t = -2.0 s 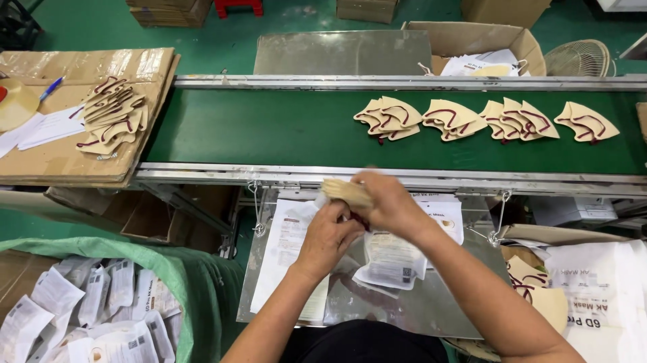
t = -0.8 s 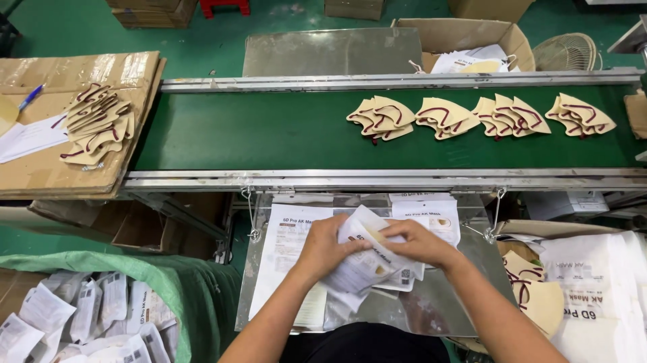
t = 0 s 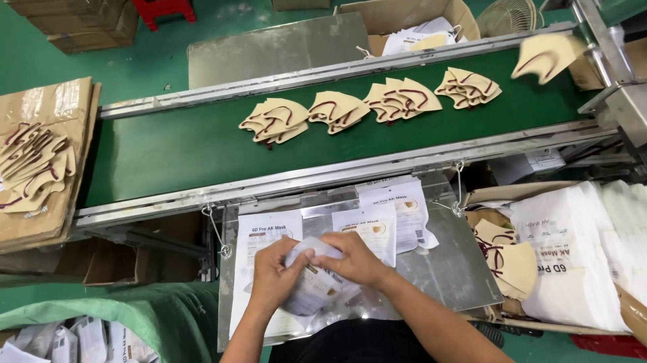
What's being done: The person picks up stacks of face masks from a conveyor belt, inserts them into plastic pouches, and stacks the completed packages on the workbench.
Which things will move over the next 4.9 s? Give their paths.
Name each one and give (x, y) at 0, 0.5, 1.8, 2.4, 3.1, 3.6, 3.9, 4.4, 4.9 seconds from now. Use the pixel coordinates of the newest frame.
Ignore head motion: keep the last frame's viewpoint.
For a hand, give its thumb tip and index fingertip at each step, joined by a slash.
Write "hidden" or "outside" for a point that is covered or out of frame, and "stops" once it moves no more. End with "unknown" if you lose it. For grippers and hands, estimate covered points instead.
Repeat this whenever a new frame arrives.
white printed plastic pouch: (315, 279) (392, 238) (359, 227) stops
stack of beige masks: (276, 120) (276, 120) (281, 64) (289, 85) (287, 79) (294, 61) (304, 31) (304, 36) (297, 50)
left hand: (311, 252)/(308, 252) (360, 224)/(359, 208) (274, 119)/(254, 116) (294, 128)/(291, 124) (286, 134)/(283, 126) (292, 112)/(297, 120) (325, 119)/(314, 86) (328, 136)/(314, 93) (330, 130)/(317, 100)
right hand: (314, 264)/(318, 256) (434, 209)/(423, 212) (314, 116)/(318, 91) (356, 112)/(356, 108) (324, 110)/(324, 95) (340, 99)/(337, 97) (338, 113)/(348, 61) (327, 125)/(328, 89) (327, 120)/(327, 99)

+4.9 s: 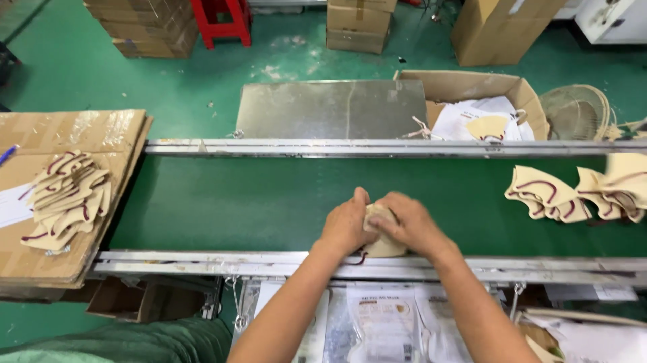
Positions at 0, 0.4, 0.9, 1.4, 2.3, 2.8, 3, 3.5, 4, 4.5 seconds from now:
stack of beige masks: (380, 230) (400, 221) (367, 229) (350, 228) (357, 356) (379, 351) outside outside outside outside
white printed plastic pouch: (308, 331) (308, 331) (308, 331) (308, 331) outside outside outside outside outside outside
left hand: (377, 236)/(368, 198) (316, 215)/(304, 201) (364, 251)/(367, 200) (346, 247)/(344, 197) outside outside outside outside outside outside
right hand: (376, 226)/(380, 199) (393, 200)/(391, 192) (366, 244)/(373, 204) (340, 246)/(346, 207) (347, 362)/(347, 323) outside/(371, 327) outside outside/(355, 353) outside outside

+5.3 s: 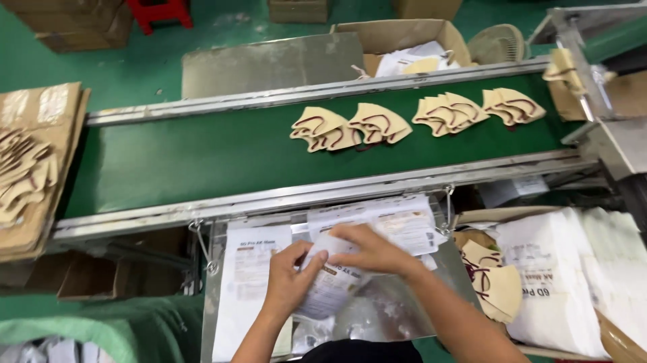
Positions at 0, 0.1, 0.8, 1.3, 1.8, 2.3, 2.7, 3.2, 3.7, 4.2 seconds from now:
white printed plastic pouch: (329, 277) (322, 284) (342, 238) (358, 227) stops
stack of beige masks: (325, 130) (325, 130) (325, 130) (325, 130) (302, 105) (305, 116) (306, 122) (327, 88) (324, 111) (309, 120)
left hand: (323, 256)/(322, 256) (314, 257)/(311, 257) (318, 208)/(317, 208) (286, 176)/(282, 172) (280, 126)/(258, 124) (303, 131)/(298, 120) (301, 125)/(296, 126) (336, 136)/(324, 94) (327, 153)/(312, 104) (316, 152)/(306, 120)
right hand: (336, 257)/(330, 240) (319, 263)/(321, 254) (437, 173)/(446, 175) (403, 96)/(409, 89) (320, 127)/(326, 99) (338, 112)/(345, 101) (364, 99)/(366, 95) (329, 138)/(341, 80) (322, 140)/(326, 103) (312, 135)/(315, 114)

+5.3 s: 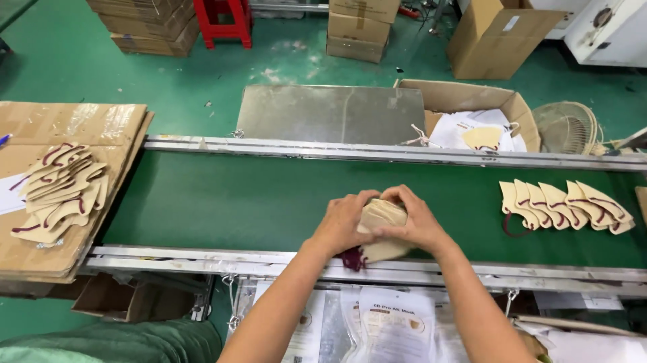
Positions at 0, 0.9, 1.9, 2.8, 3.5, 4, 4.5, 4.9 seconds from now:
stack of beige masks: (381, 229) (351, 222) (366, 304) (333, 343) (356, 349) (336, 356) outside outside
white printed plastic pouch: (305, 329) (305, 329) (305, 329) outside outside outside outside outside
left hand: (379, 240)/(375, 190) (342, 235)/(349, 188) (277, 324)/(276, 321) outside outside outside outside outside/(306, 350)
right hand: (375, 228)/(384, 199) (335, 237)/(350, 201) (377, 283)/(383, 260) (337, 352)/(337, 310) (355, 341)/(342, 311) (338, 359)/(326, 314) outside/(330, 337) outside/(341, 359)

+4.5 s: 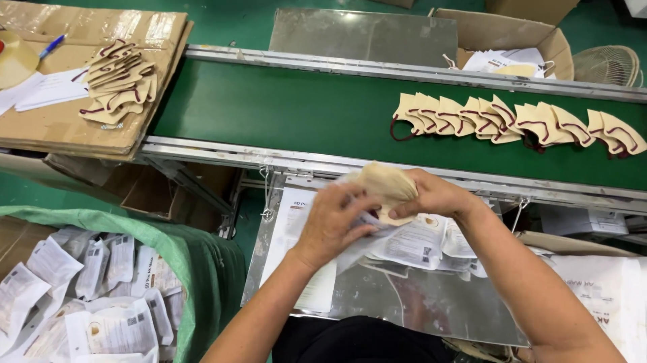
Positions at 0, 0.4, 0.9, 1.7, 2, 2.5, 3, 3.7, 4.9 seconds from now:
stack of beige masks: (387, 192) (374, 206) (390, 213) hidden hidden hidden hidden hidden hidden
white printed plastic pouch: (356, 232) (353, 216) (369, 238) (367, 239) (369, 233) (365, 246) (361, 234) (354, 239) (407, 241)
left hand: (373, 229)/(365, 201) (358, 226)/(349, 199) (371, 233)/(363, 209) (364, 214)/(361, 205) (373, 212)/(366, 206) (364, 210)/(361, 213) (353, 194)/(348, 199) (355, 218)/(353, 213) (396, 239)/(378, 223)
right hand: (391, 220)/(370, 190) (392, 227)/(378, 208) (393, 239)/(386, 227) (388, 225)/(376, 220) (374, 225)/(374, 214) (383, 245)/(382, 241) (396, 257)/(397, 255) (387, 247)/(391, 251) (467, 255)/(472, 243)

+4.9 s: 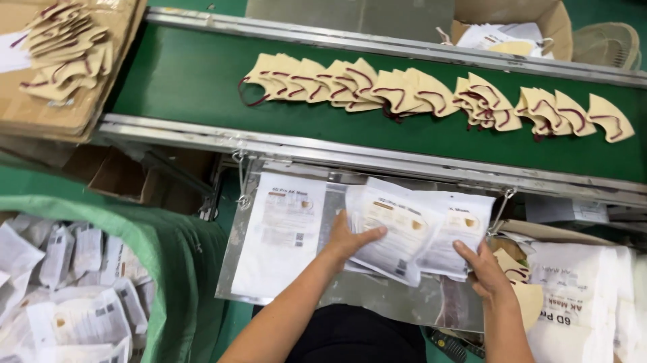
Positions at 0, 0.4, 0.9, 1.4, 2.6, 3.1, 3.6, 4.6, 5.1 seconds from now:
white printed plastic pouch: (394, 230) (284, 219) (113, 347) hidden hidden hidden hidden hidden hidden
pile of filled mask pouches: (455, 234) (346, 183) (77, 304) hidden hidden hidden hidden hidden hidden
stack of beige masks: (303, 81) (303, 81) (303, 81) (303, 81) (323, 84) (307, 93) (342, 101) (403, 109) (395, 107)
left hand: (383, 230)/(364, 212) (260, 246)/(225, 212) (120, 357)/outside unknown
right hand: (454, 244)/(459, 231) (357, 196)/(355, 160) (174, 268)/(167, 236) (396, 186)/(400, 170) (389, 81)/(390, 78) (378, 75)/(379, 70) (343, 129)/(354, 106) (393, 124)/(423, 61) (387, 121)/(408, 72)

